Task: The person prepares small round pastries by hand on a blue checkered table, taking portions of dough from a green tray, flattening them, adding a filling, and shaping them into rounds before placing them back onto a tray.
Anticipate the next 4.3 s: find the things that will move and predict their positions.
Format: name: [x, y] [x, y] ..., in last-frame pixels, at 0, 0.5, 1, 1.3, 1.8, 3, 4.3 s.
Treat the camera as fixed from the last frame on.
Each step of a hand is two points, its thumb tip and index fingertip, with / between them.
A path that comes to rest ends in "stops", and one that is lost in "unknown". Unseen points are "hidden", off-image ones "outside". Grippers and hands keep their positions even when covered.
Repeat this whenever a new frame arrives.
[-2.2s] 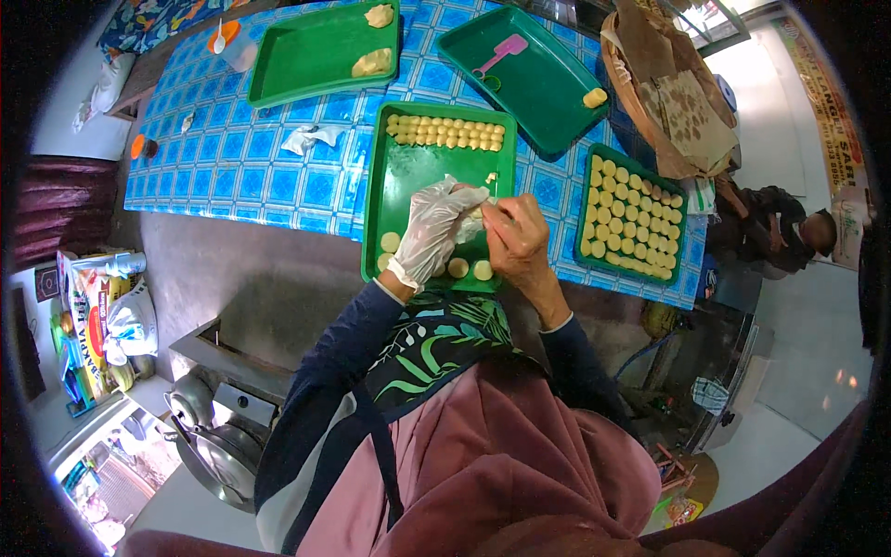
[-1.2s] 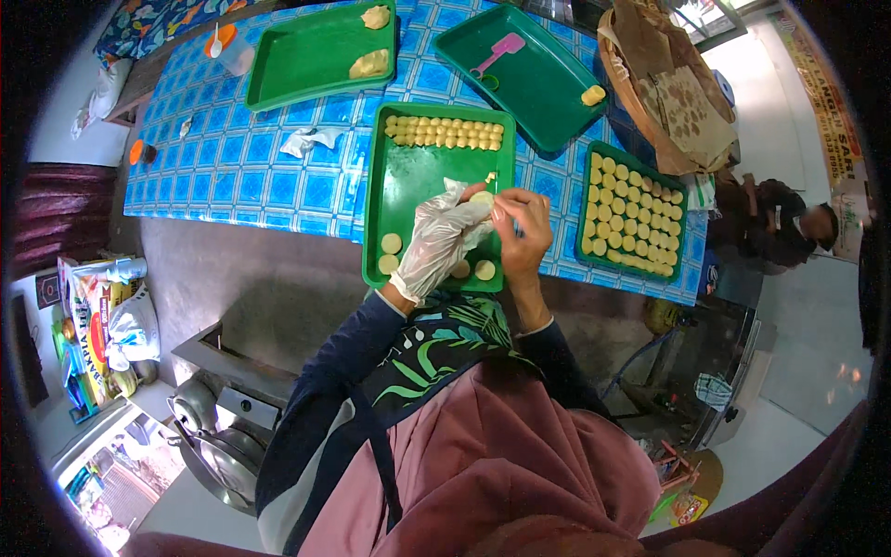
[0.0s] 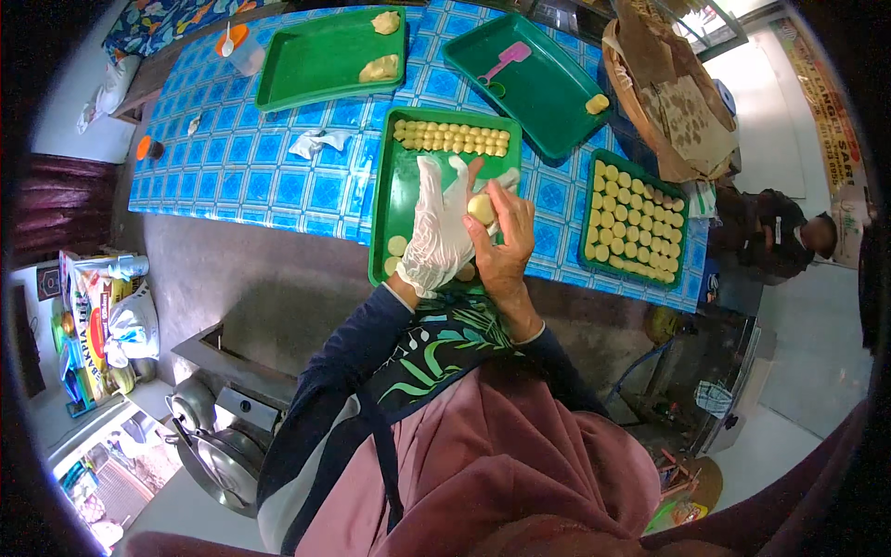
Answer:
round pale yellow pastry: [482, 209] [487, 217] [477, 201] [482, 189] [459, 200] hidden [485, 249]
left hand: [418, 162]/[488, 162] [460, 189]/[487, 182] [457, 184]/[475, 171] [463, 176]/[478, 162] [442, 171]/[454, 146] [400, 233]/[401, 202] [380, 208]/[406, 212]
right hand: [472, 217]/[496, 181] [473, 225]/[491, 181] [474, 222]/[510, 181] [475, 217]/[503, 179] [468, 202]/[469, 181] [429, 259]/[421, 253] [411, 248]/[408, 243]

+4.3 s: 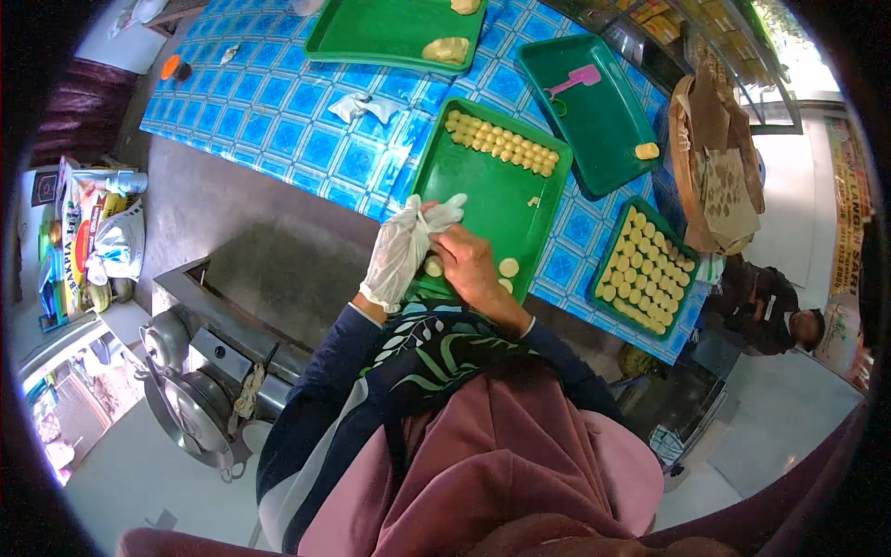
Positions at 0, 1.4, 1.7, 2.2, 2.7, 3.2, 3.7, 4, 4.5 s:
left hand: [415, 199]/[439, 209] [474, 238]/[485, 209] [461, 229]/[469, 207] [456, 234]/[454, 229] [460, 236]/[468, 201] [466, 237]/[482, 204] [465, 229]/[478, 194] [468, 229]/[479, 194] [456, 238]/[460, 205]
right hand: [434, 246]/[433, 240] [501, 234]/[497, 228] [489, 175]/[472, 148] [483, 177]/[465, 150] [505, 183]/[500, 155] [509, 233]/[495, 206] [505, 221]/[492, 196] [508, 222]/[490, 199] [503, 230]/[494, 206]

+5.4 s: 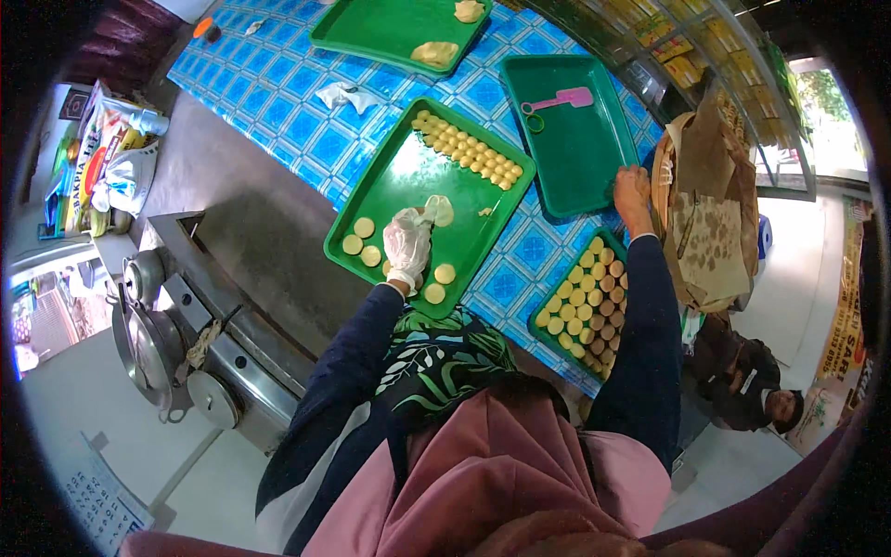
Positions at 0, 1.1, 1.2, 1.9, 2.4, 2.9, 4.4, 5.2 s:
pale dough piece: [439, 210] [436, 209] [431, 210] [432, 207] [444, 209] [444, 205] [435, 222] [480, 292]
small piece of yellow filling: hidden hidden [437, 209] [442, 206] [444, 208] [444, 205] [436, 222] [461, 256]
left hand: [430, 213]/[423, 219] [428, 213]/[424, 223] [425, 211]/[423, 219] [423, 211]/[427, 213] [427, 202]/[428, 209] [433, 199]/[440, 199] [422, 212]/[439, 193] [488, 280]/[492, 248]
right hand: [624, 179]/[624, 172] [442, 215]/[440, 198] [438, 216]/[437, 197] [437, 214]/[442, 199] [450, 204]/[452, 200] [459, 206]/[458, 203] [468, 221]/[461, 197] [493, 295]/[493, 274]

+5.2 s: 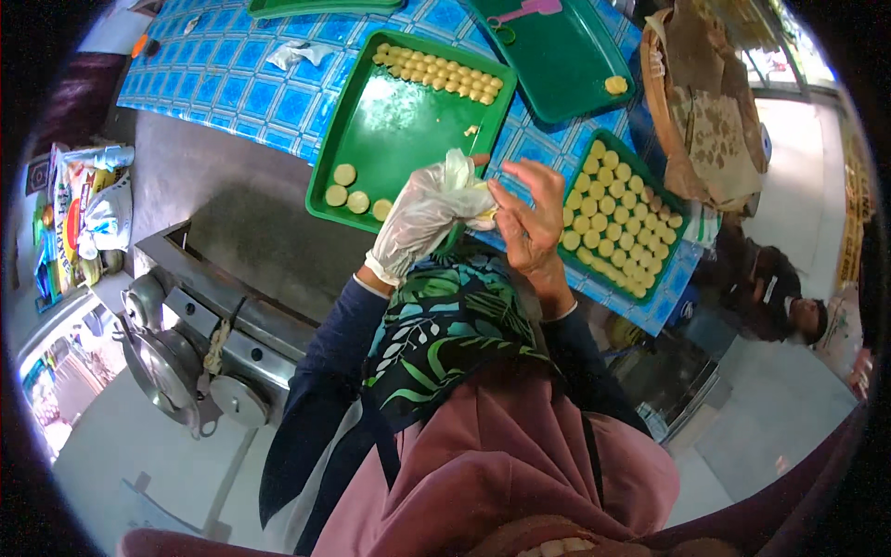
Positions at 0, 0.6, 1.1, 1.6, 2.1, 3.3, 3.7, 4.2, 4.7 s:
pale dough piece: [483, 209] [481, 196] [471, 198] [472, 176] [476, 183] [472, 175] [464, 180] [464, 183] [472, 184]
small piece of yellow filling: [454, 174] [483, 199] [471, 200] [472, 177] hidden hidden hidden hidden hidden
left hand: [490, 192]/[487, 161] [464, 182]/[475, 174] [464, 177]/[472, 147] [464, 168]/[474, 151] [465, 176]/[469, 162] [468, 170]/[473, 161] [452, 164]/[455, 150] [459, 179]/[467, 170] [461, 180]/[469, 167]
right hand: [499, 208]/[494, 185] [506, 187]/[477, 162] [486, 184]/[469, 170] [481, 184]/[462, 152] [486, 180]/[476, 163] [486, 171]/[483, 157] [474, 189]/[474, 171] [485, 192]/[471, 167] [481, 181]/[478, 164]

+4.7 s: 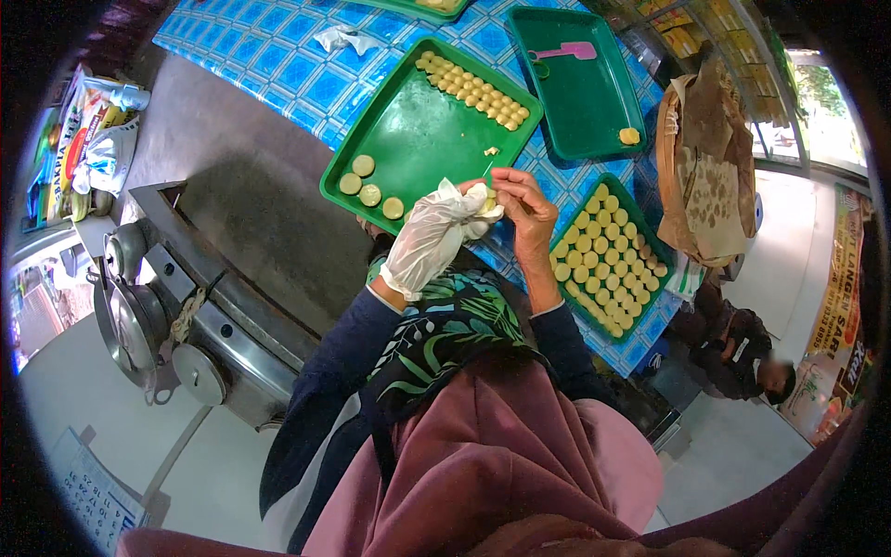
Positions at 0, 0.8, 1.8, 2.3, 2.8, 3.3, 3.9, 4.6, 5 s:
pale dough piece: [486, 201] [457, 195] [498, 157] [457, 164] [468, 163] [457, 163] [461, 162] [441, 173] [473, 164]
left hand: [479, 193]/[487, 184] [454, 189]/[459, 177] [412, 143]/[441, 146] [443, 150]/[449, 158] [459, 151]/[468, 158] [444, 152]/[451, 145] [455, 162]/[465, 149] [405, 130]/[467, 134] [427, 144]/[465, 145]
right hand: [494, 200]/[494, 183] [479, 196]/[478, 182] [502, 170]/[494, 148] [473, 165]/[470, 155] [479, 157]/[476, 155] [472, 181]/[472, 166] [476, 175]/[478, 162] [438, 197]/[447, 175] [469, 185]/[495, 135]

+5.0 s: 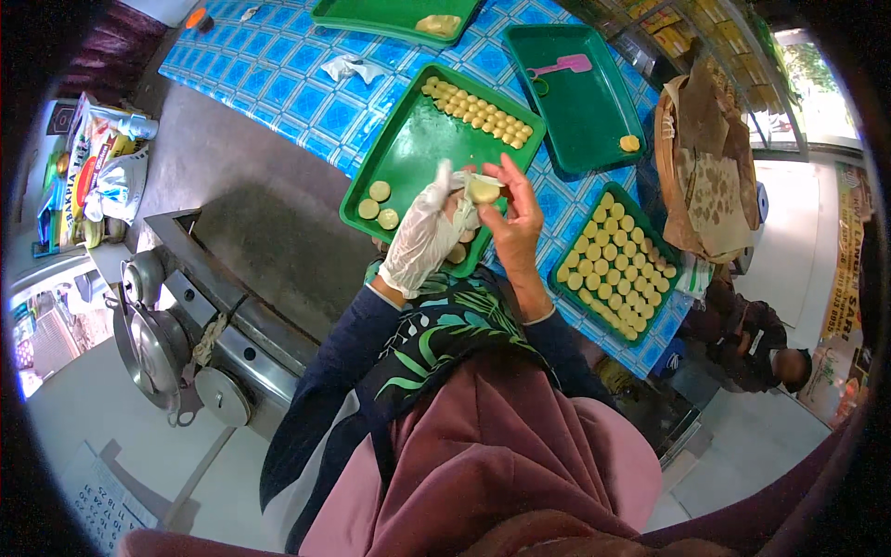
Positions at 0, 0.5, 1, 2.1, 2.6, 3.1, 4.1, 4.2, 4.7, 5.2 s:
pale dough piece: [483, 188] [494, 203] [514, 214] [442, 162] [395, 198] [393, 197] hidden hidden hidden hidden
small pale dough ball: hidden hidden hidden hidden hidden [428, 93] [474, 169] stops
left hand: [439, 169]/[474, 167] [472, 191]/[485, 177] [501, 209]/[511, 193] [376, 118]/[391, 110] [304, 144]/[307, 139] [389, 170]/[402, 154] [446, 188]/[452, 177] [437, 179]/[442, 177] [409, 158]/[424, 153] [439, 185]/[465, 156]
right hand: [480, 206]/[501, 156] [485, 211]/[511, 173] [499, 231]/[533, 186] [460, 170]/[458, 152] [407, 201]/[403, 195] [433, 97]/[430, 96] [488, 162]/[487, 148] [489, 130]/[489, 108] [462, 134]/[445, 109] [487, 198]/[479, 167]

